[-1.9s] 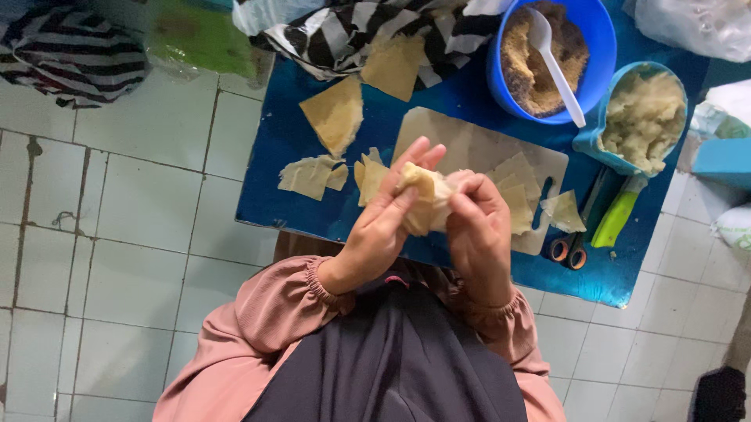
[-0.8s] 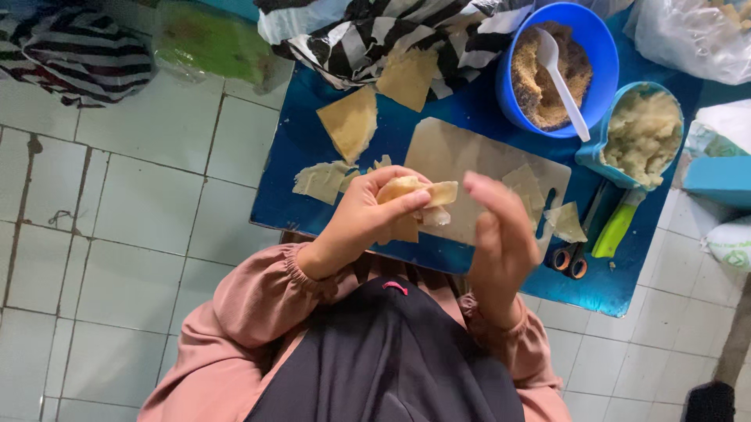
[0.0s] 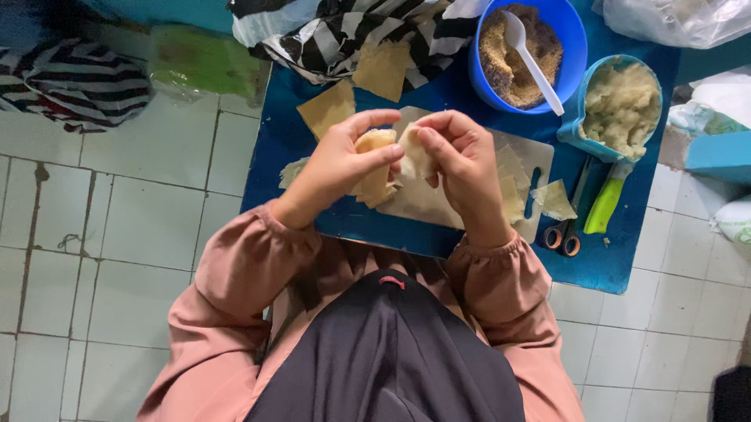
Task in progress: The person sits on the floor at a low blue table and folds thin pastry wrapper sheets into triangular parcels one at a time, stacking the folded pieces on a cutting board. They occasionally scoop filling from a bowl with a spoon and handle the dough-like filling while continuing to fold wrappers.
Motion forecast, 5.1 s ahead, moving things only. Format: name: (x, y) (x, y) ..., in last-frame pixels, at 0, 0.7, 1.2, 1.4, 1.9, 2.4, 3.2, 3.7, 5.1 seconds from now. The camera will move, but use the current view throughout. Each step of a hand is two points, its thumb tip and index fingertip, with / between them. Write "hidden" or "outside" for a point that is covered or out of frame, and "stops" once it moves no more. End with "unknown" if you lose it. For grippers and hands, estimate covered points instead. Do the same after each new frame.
stack of thin pastry wrappers: (374, 158) (368, 137) (380, 148) (359, 144) (397, 187) (385, 192) (400, 203) (399, 199) (374, 187)
thin triangular pastry sheet: (415, 152) (411, 133) hidden hidden hidden hidden hidden hidden hidden
thin triangular pastry sheet: hidden hidden hidden hidden hidden (436, 188) (446, 165) (446, 165) hidden
left hand: (398, 149)/(400, 124) (357, 92)/(385, 96) (383, 147)/(387, 102) (347, 138)/(352, 102) (398, 179)/(403, 166) (405, 197)/(404, 185) (372, 175)/(409, 162) (383, 181)/(397, 157) (385, 192)/(394, 182)
right hand: (428, 132)/(423, 131) (420, 127)/(431, 112) (416, 145)/(408, 147) (465, 136)/(450, 117) (443, 188)/(436, 170) (462, 186)/(464, 174) (436, 189)/(444, 178) (441, 194)/(435, 189) (437, 182)/(441, 177)

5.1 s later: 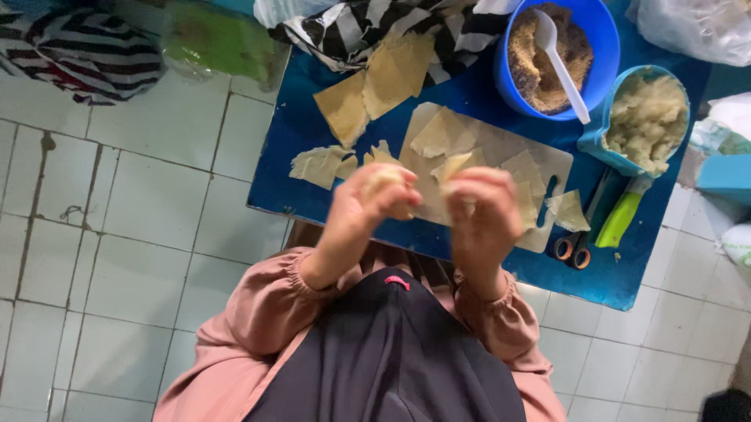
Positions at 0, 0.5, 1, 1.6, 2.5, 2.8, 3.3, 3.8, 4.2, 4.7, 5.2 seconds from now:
stack of thin pastry wrappers: (386, 185) (388, 196) (385, 191) (367, 174) (420, 215) (433, 211) (414, 197) (426, 182) (418, 187) (393, 184) (408, 244)
ragged pastry wrapper piece: hidden hidden hidden (338, 206) (343, 154) stops
thin triangular pastry sheet: hidden hidden hidden hidden hidden (459, 203) (468, 183) stops
thin triangular pastry sheet: hidden hidden hidden hidden hidden hidden hidden hidden hidden (445, 192) (516, 213)
left hand: (397, 192)/(406, 182) (405, 210)/(405, 197) (382, 202)/(386, 193) (321, 182)/(345, 185) (398, 235)/(401, 223) (447, 213)/(436, 209) (378, 162)/(425, 151) (421, 201)/(437, 149) (420, 189)/(432, 144) (383, 177)/(387, 134) (410, 217)/(425, 223)
right hand: (451, 186)/(456, 181) (408, 193)/(410, 187) (401, 193)/(406, 188) (483, 149)/(477, 145) (436, 215)/(424, 198) (472, 200)/(474, 190) (472, 190)/(477, 181) (435, 206)/(431, 203) (456, 200)/(455, 193) (463, 198)/(469, 173) (514, 223)/(525, 220)

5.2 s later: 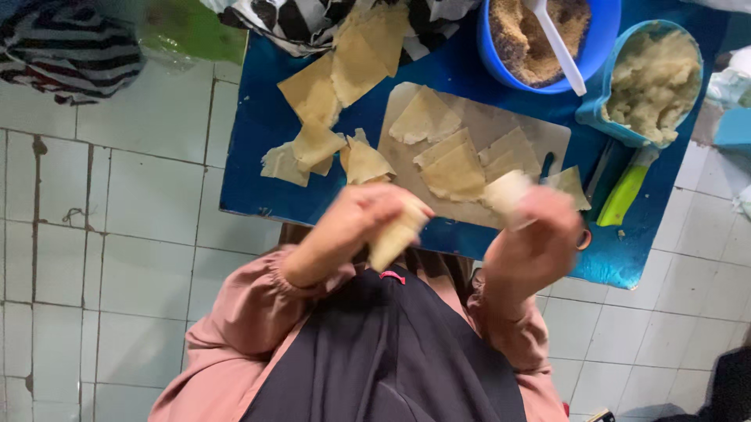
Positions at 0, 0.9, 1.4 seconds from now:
stack of thin pastry wrappers: (397, 232) (362, 167) (364, 154)
ragged pastry wrapper piece: (317, 143) (332, 129) (320, 109)
left hand: (395, 205)/(413, 209) (333, 141)/(323, 122) (308, 95)/(300, 85)
right hand: (506, 205)/(518, 200) (547, 187)/(554, 189) (376, 175)/(378, 163)

